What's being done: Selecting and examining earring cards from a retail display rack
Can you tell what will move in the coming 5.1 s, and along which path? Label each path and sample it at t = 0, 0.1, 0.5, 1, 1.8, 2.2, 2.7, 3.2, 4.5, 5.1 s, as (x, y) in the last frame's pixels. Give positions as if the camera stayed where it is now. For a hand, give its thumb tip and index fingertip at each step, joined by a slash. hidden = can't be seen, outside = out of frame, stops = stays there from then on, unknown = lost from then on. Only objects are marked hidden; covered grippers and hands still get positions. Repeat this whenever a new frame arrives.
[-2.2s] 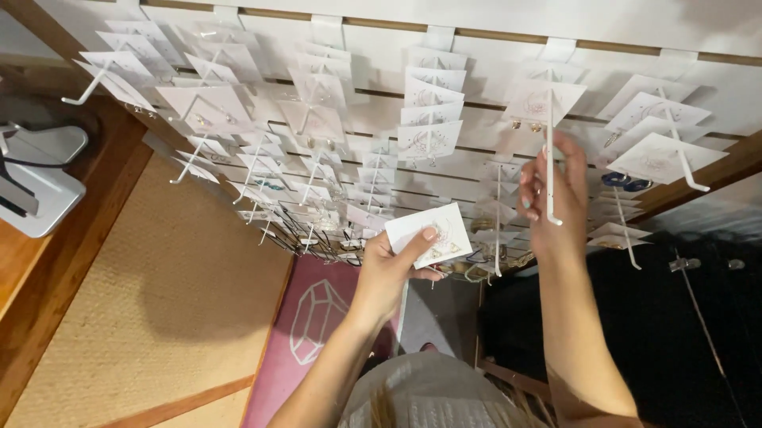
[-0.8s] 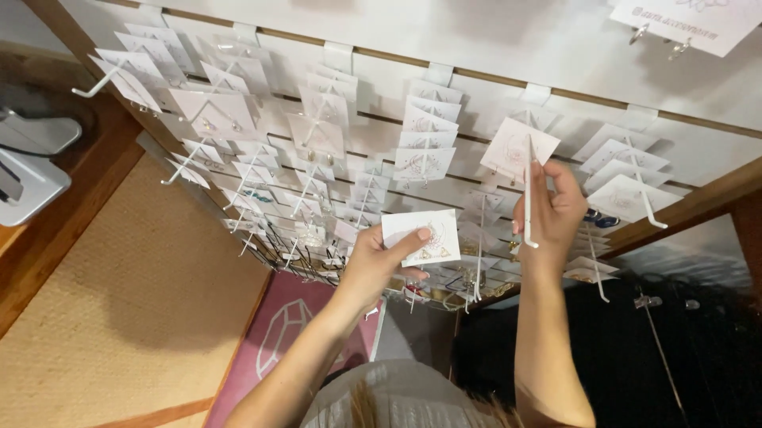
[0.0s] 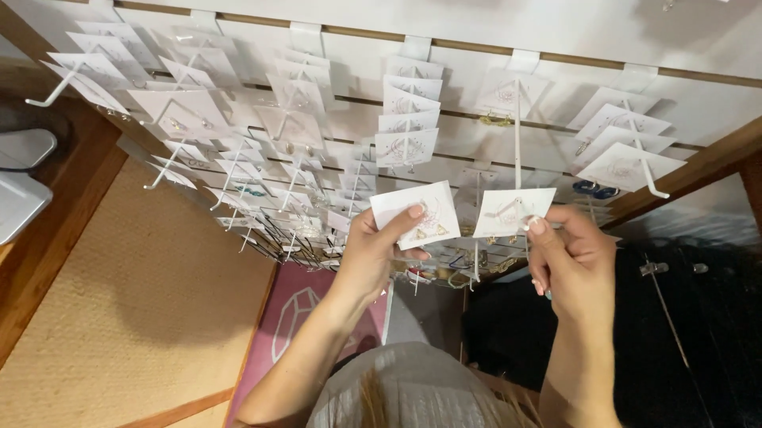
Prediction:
earring card with small gold drops: (513, 213) (514, 221) (518, 233) (564, 261) (521, 253) (506, 235) (502, 121) (500, 108) stops
earring card with gold triangles: (418, 214) (407, 212) (395, 226) (392, 241) (390, 242) (387, 240) (386, 236) (392, 226) (468, 245) (520, 248)
left hand: (426, 208)/(426, 207) (413, 205)/(414, 204) (395, 224)/(398, 213) (393, 239)/(397, 229) (391, 241)/(396, 233) (389, 239)/(394, 230) (387, 234)/(392, 227) (400, 221)/(399, 222) (419, 222)/(416, 216) (419, 225)/(420, 234)
right hand: (536, 220)/(526, 218) (537, 231)/(525, 229) (534, 241)/(531, 243) (573, 258)/(560, 252) (542, 254)/(545, 277) (528, 237)/(534, 262) (526, 125)/(515, 141) (521, 139)/(511, 137) (488, 229)/(491, 234) (552, 227)/(562, 250)

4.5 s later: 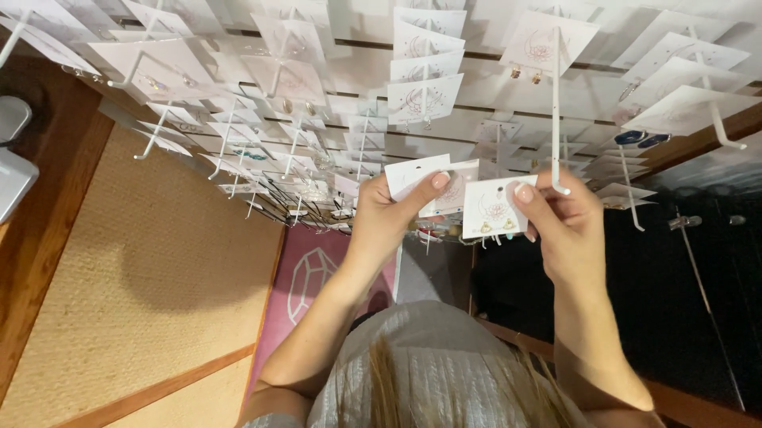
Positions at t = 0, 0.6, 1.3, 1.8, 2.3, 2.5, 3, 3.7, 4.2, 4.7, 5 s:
earring card with gold triangles: (498, 207) (563, 211) (543, 193) (546, 91) (545, 64) stops
earring card with teal studs: (452, 190) (453, 195) (447, 201) (452, 207) (455, 198) (452, 190) (495, 196) (578, 243) (618, 268) (543, 211) (536, 214)
white earring card: (412, 175) (412, 180) (408, 184) (415, 189) (417, 181) (414, 173) (441, 176) (544, 209) (540, 192) (546, 133) (550, 129)
left hand: (442, 182)/(437, 175) (443, 186)/(444, 195) (437, 191)/(439, 195) (451, 194)/(448, 192) (453, 185)/(449, 184) (448, 173)/(442, 173) (435, 173)/(442, 171) (545, 195)/(512, 213) (548, 176)/(507, 199) (535, 142)/(526, 101) (520, 192)/(510, 192)
right hand: (519, 188)/(521, 193) (601, 185)/(610, 211) (576, 170)/(578, 187) (603, 67)/(583, 86) (589, 90)/(586, 99) (497, 164)/(487, 169) (521, 185)/(529, 182) (613, 228)/(627, 232) (660, 250)/(668, 244) (593, 194)/(610, 205) (584, 197)/(601, 212)

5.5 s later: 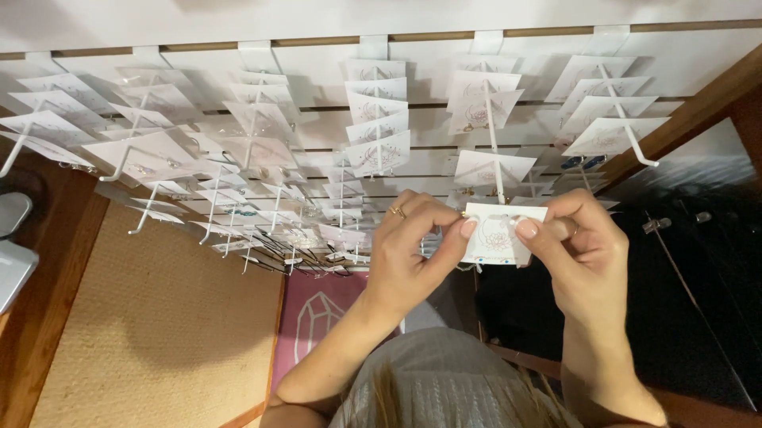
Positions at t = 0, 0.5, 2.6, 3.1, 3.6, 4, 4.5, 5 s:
earring card with teal studs: (501, 234) (496, 195) stops
earring card with blue hoops: (613, 137) (613, 137) (613, 137) (613, 137) (613, 137) (607, 143) (605, 178) (608, 187)
left hand: (469, 222)/(460, 233) (466, 194)/(460, 196) unknown
right hand: (522, 222)/(541, 232) (512, 187)/(519, 188) unknown

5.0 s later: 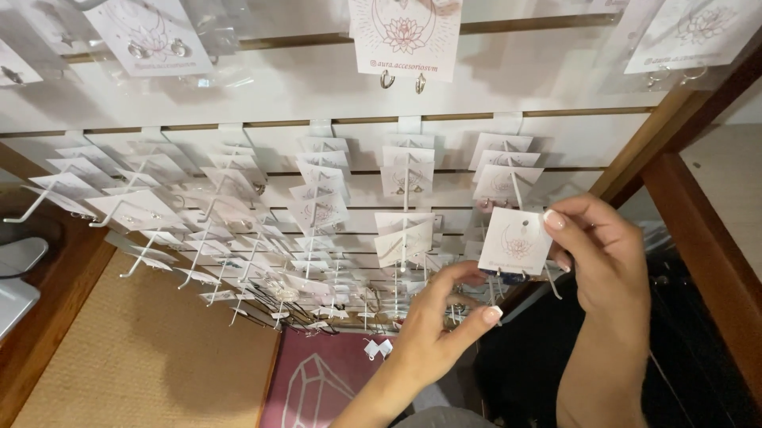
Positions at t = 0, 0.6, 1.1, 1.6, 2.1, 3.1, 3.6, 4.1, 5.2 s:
earring card with blue hoops: (517, 241) (470, 287) (454, 285) (453, 271) (463, 267) (461, 274) (440, 282) (433, 286) (436, 289)
earring card with pink flowers: (507, 183) (507, 183) (506, 187) (525, 240) (526, 245) (512, 254) (479, 283) (470, 290) (472, 292)
earring card with silver hoops: (507, 159) (507, 159) (507, 159) (507, 159) (507, 159) (507, 159) (507, 159) (507, 159) (528, 237)
left hand: (495, 310)/(482, 266) (470, 293)/(484, 291) (452, 289)/(435, 320) (449, 278)/(464, 271) (458, 273)/(474, 273) (461, 276)/(478, 277) (442, 278)/(475, 270) (468, 305)/(476, 291) (469, 307)/(476, 297)
right hand: (551, 218)/(547, 225) (548, 218)/(544, 217) (538, 175)/(533, 181) (550, 208)/(551, 229) (551, 209)/(552, 232) (542, 224)/(542, 248) (493, 267)/(495, 275) (553, 170)/(550, 164) (550, 216)/(546, 222)

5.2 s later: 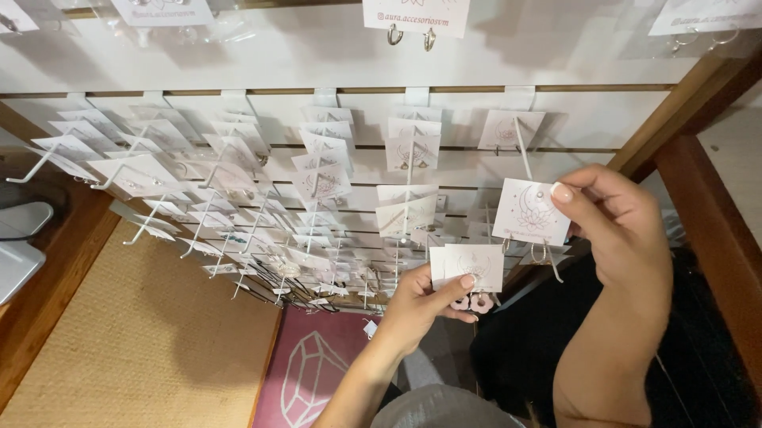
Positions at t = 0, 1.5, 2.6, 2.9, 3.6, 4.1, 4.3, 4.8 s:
earring card with silver hoops: (533, 213) (481, 268) (513, 248) (525, 212) (513, 155) (511, 134) stops
left hand: (470, 283)/(477, 274) (462, 277)/(471, 266) (451, 265)/(461, 258) (455, 268)/(464, 259) (459, 270)/(469, 258) (459, 268)/(468, 261) (465, 271)/(469, 259) (450, 257)/(464, 253)
right hand: (558, 192)/(553, 198) (518, 156)/(510, 154) (534, 243)/(532, 242) (549, 196)/(550, 210) (540, 142)/(538, 151) (555, 161)/(549, 164) (509, 243)/(496, 238) (492, 256)/(490, 244)

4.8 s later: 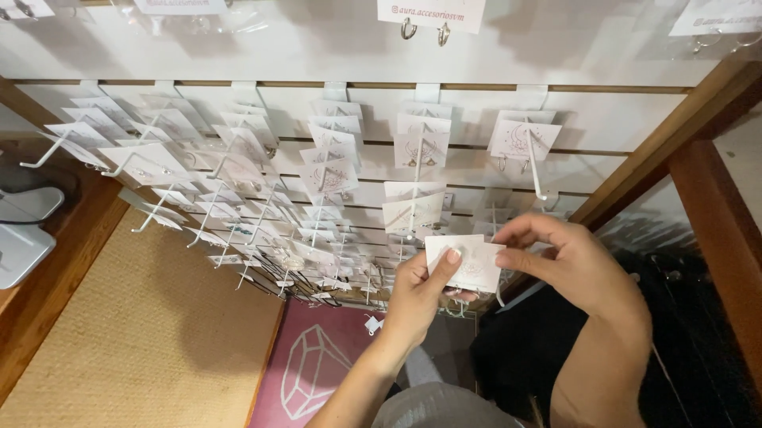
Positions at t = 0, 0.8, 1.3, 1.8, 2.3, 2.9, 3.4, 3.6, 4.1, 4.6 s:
earring card with blue hoops: (450, 256) (459, 261) (461, 265) (460, 264) (483, 265) (529, 220) (527, 187) (523, 180) (528, 181) hidden
earring card with pink flowers: (483, 266) (539, 218) (523, 175) (526, 155) (526, 155) (526, 155) (526, 155) (526, 155) (526, 155) hidden
left hand: (457, 257)/(470, 253) (457, 258)/(470, 268) (459, 259)/(473, 271) (460, 260)/(475, 266) (472, 261)/(487, 270) (467, 259)/(486, 264) (469, 261)/(485, 265) (467, 261)/(484, 264) (466, 264)/(481, 269) (369, 239)/(369, 223)
right hand: (499, 257)/(497, 244) (565, 191)/(565, 199) (549, 158)/(551, 161) (572, 164)/(590, 157) (502, 252)/(503, 257) (565, 198)/(562, 208) (558, 171)/(556, 172) (557, 168)/(555, 165) (582, 148)/(580, 142) (463, 181)/(465, 174)

